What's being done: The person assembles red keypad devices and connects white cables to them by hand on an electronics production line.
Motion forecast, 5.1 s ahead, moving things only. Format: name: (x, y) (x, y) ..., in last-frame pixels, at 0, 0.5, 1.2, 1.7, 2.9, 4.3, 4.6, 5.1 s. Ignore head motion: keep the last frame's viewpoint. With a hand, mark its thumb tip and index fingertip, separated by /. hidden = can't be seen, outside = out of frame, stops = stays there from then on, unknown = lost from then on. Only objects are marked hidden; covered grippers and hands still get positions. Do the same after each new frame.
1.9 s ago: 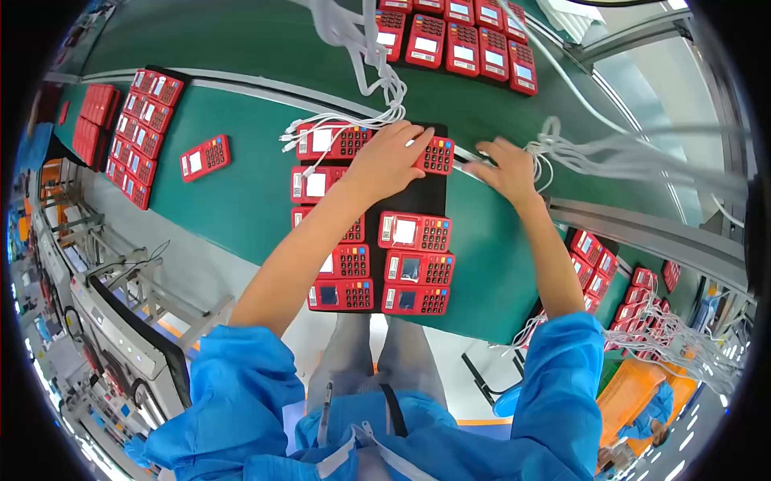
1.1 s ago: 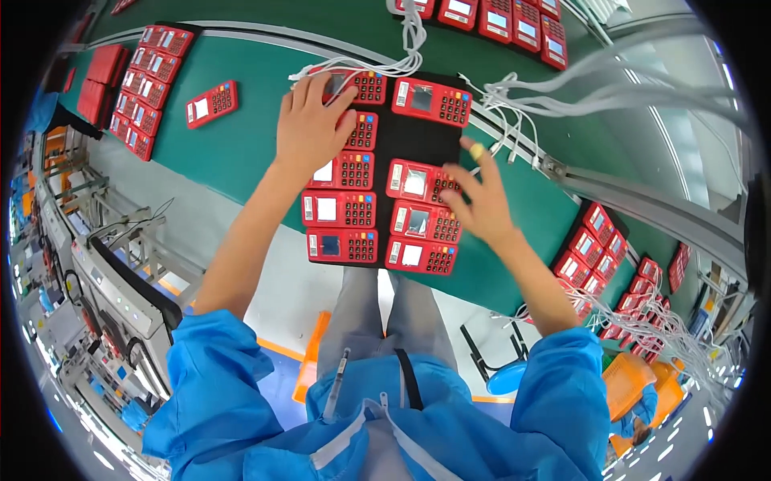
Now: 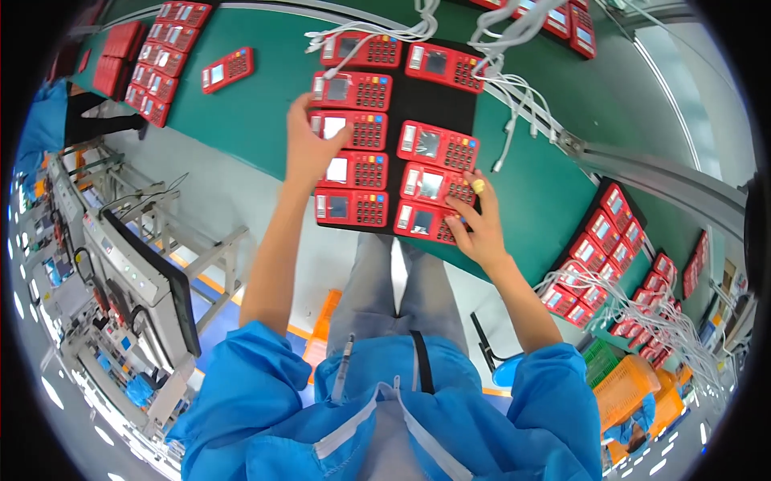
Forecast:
black tray of nine red keypad devices: (395, 136) (395, 136) (395, 140) (395, 138) (373, 58) outside stops
left hand: (349, 125)/(315, 96) (350, 121)/(315, 88) (357, 198)/(326, 147) (361, 210)/(332, 150) (302, 88)/(293, 81) (424, 13)/outside (414, 148)/(422, 131) (376, 165)/(380, 150)
right hand: (449, 219)/(451, 200) (453, 202)/(452, 194) (448, 227)/(463, 194) (450, 225)/(471, 190) (428, 135)/(446, 125) (581, 67)/(574, 69) (583, 69)/(572, 60) (570, 81)/(569, 85)

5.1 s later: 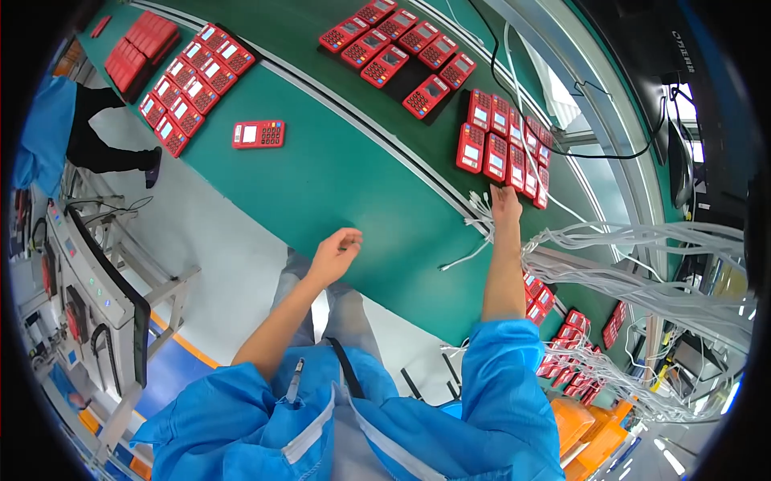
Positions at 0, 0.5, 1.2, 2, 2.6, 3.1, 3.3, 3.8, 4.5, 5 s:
black tray of ten red keypad devices: (504, 146) (491, 180) (456, 180) (368, 214) stops
bundle of white cables: (484, 210) (484, 210) (484, 210) (434, 183) (296, 164) (351, 246) (343, 253) (453, 255) (456, 166) (441, 165)
bundle of white cables: (530, 255) (530, 255) (530, 255) (524, 196) (579, 266) (454, 224) stops
red keypad device: hidden hidden hidden (319, 283) (319, 283) (319, 283) (319, 283) (332, 263) stops
left hand: (371, 246)/(374, 234) (399, 225)/(395, 196) (391, 198)/(379, 156) (433, 164)/(444, 209) (282, 257)/(267, 267) (316, 344)/(327, 376) (280, 278)/(311, 272) (341, 278)/(307, 238) (327, 150)/(329, 131) (319, 152)/(325, 136)
right hand: (519, 189)/(517, 191) (489, 226)/(489, 223) (433, 216)/(437, 213) (382, 294)/(396, 274) (593, 380)/(591, 366) (321, 375)/(314, 371) (337, 370)/(333, 375) (388, 326)/(374, 319) (403, 159)/(400, 158) (385, 141)/(382, 140)

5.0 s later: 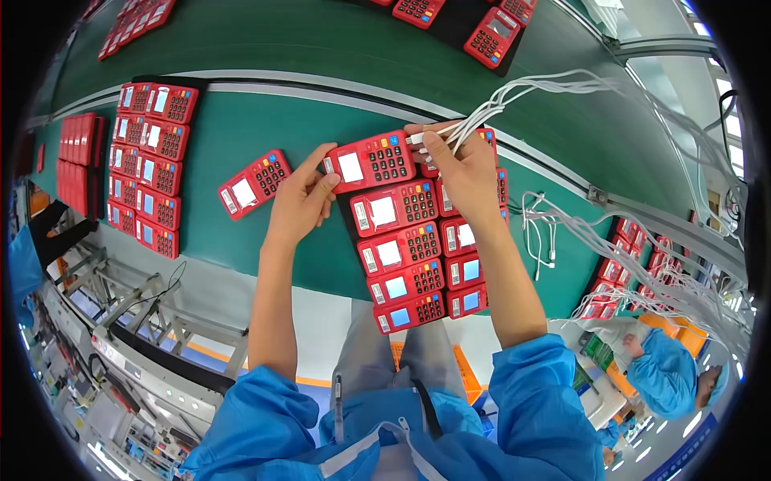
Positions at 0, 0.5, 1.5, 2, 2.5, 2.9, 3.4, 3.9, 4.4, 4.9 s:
bundle of white cables: (479, 117) (479, 124) (469, 129) (476, 141) (500, 142) (491, 172) (477, 160) (484, 165) (493, 151) (497, 154)
red keypad device: (399, 249) (399, 249) (399, 249) (399, 249) (399, 249) (399, 244) (393, 243) (396, 242) (396, 233) (396, 233)
red keypad device: (406, 283) (406, 283) (406, 283) (406, 283) (406, 283) (406, 283) (406, 283) (406, 283) (409, 267) (424, 273)
left hand: (338, 177)/(335, 149) (343, 176)/(338, 149) (358, 217)/(349, 231) (361, 218)/(352, 233) (366, 215)/(351, 235) (375, 252)/(352, 264) (369, 254)/(355, 265) (375, 255)/(359, 263) (388, 240)/(380, 243) (401, 219)/(387, 232)
right hand: (430, 134)/(422, 132) (425, 135)/(416, 135) (438, 170)/(433, 178) (445, 164)/(432, 171) (497, 210)/(496, 221) (466, 250)/(462, 245) (450, 208)/(438, 214) (453, 218)/(442, 222) (475, 206)/(468, 193) (513, 212)/(509, 209)

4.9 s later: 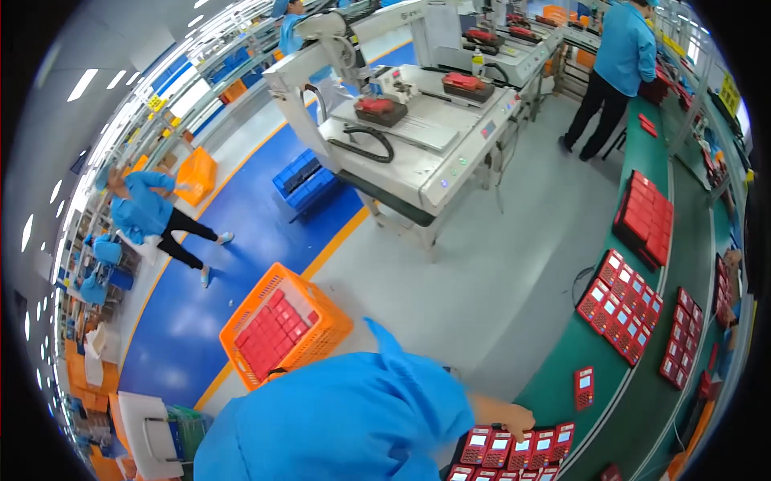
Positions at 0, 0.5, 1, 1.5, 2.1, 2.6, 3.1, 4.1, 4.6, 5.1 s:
red keypad device: (476, 446) (496, 437) (501, 444) stops
red keypad device: (472, 438) (472, 438) (472, 438) (472, 438) (472, 438) (474, 435) (472, 434) (470, 429) (470, 429) (476, 422)
left hand: (517, 442)/(509, 431) (495, 416)/(494, 410) (498, 423)/(497, 410) (499, 425)/(497, 412) (500, 426)/(497, 413) (475, 421)/(481, 406) (481, 415)/(479, 409) (482, 415)/(477, 410) (483, 415)/(478, 410) (489, 409)/(485, 401)
right hand: outside (490, 470)/(488, 468) (501, 469)/(503, 465) (504, 471)/(505, 467) (503, 468)/(504, 465) (485, 475)/(483, 472) (482, 471)/(479, 470) (483, 462)/(479, 461) (480, 461)/(477, 458) outside

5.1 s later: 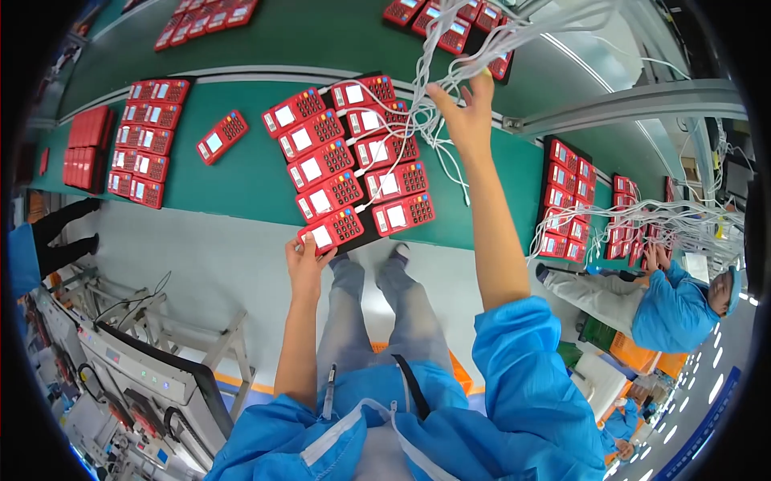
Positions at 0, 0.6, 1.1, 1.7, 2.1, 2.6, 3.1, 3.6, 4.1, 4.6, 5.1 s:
bundle of white cables: (455, 82) (573, 226) (600, 231) (517, 198) (544, 247) (484, 126) (475, 96) (405, 70) (411, 64) (419, 81) (426, 84)
left hand: (304, 235)/(303, 238) (658, 212)/(625, 272) (722, 150)/(689, 157) (441, 231)/(476, 220) (537, 316)/(545, 326) (431, 198)/(462, 191) (370, 124)/(365, 116) (332, 108)/(327, 87) (342, 112)/(333, 91) (343, 134)/(338, 113) (336, 141)/(332, 124)
right hand: (437, 91)/(462, 68) (532, 313)/(521, 312) (535, 316)/(523, 324) (479, 274)/(459, 267) (541, 355)/(535, 331) (488, 202)/(472, 203) (465, 137)/(457, 133) (385, 80)/(382, 85) (386, 75)/(382, 81) (397, 104)/(401, 113) (397, 98)/(393, 106)

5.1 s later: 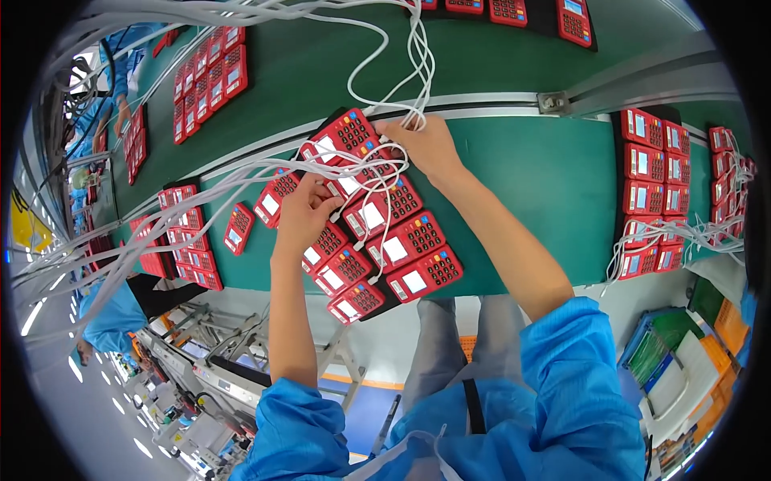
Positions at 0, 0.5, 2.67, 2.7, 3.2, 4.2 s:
bundle of white cables: (419, 84) (420, 90) (447, 85) (438, 86) (427, 102) (431, 100)
red keypad device: (381, 208) (381, 208) (394, 195) (387, 199) (385, 203) (391, 195)
left hand: (338, 201)/(329, 182) (339, 200)/(327, 186) (385, 226)/(367, 193) (382, 228)/(363, 195) (376, 232)/(358, 201) (378, 224)/(359, 194)
right hand: (382, 127)/(384, 135) (381, 125)/(379, 133) (423, 148)/(429, 158) (418, 148)/(424, 159) (407, 152)/(415, 162) (410, 150)/(421, 163)

